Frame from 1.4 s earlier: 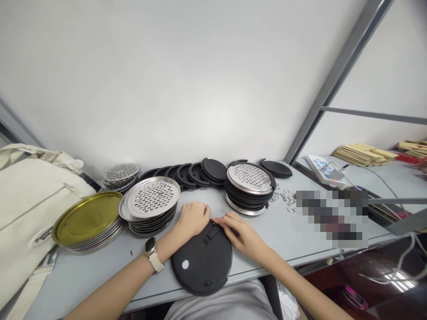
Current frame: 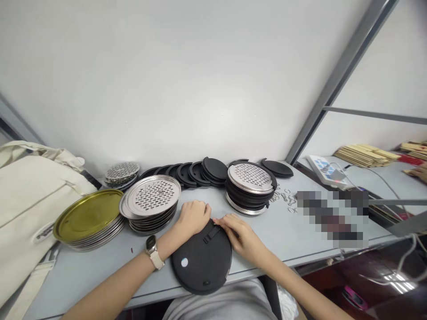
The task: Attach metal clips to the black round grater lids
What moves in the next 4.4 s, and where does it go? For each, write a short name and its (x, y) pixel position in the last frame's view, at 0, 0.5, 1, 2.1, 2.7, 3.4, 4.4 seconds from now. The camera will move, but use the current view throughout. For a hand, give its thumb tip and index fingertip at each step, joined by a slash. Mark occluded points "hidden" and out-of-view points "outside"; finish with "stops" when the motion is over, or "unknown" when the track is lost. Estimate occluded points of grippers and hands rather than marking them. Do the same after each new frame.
right hand: (223, 225)/(217, 231) (225, 227)/(222, 234) (225, 230)/(219, 232) (228, 229)/(219, 227) (227, 227)/(219, 224) (227, 224)/(221, 223) (224, 223)/(222, 229)

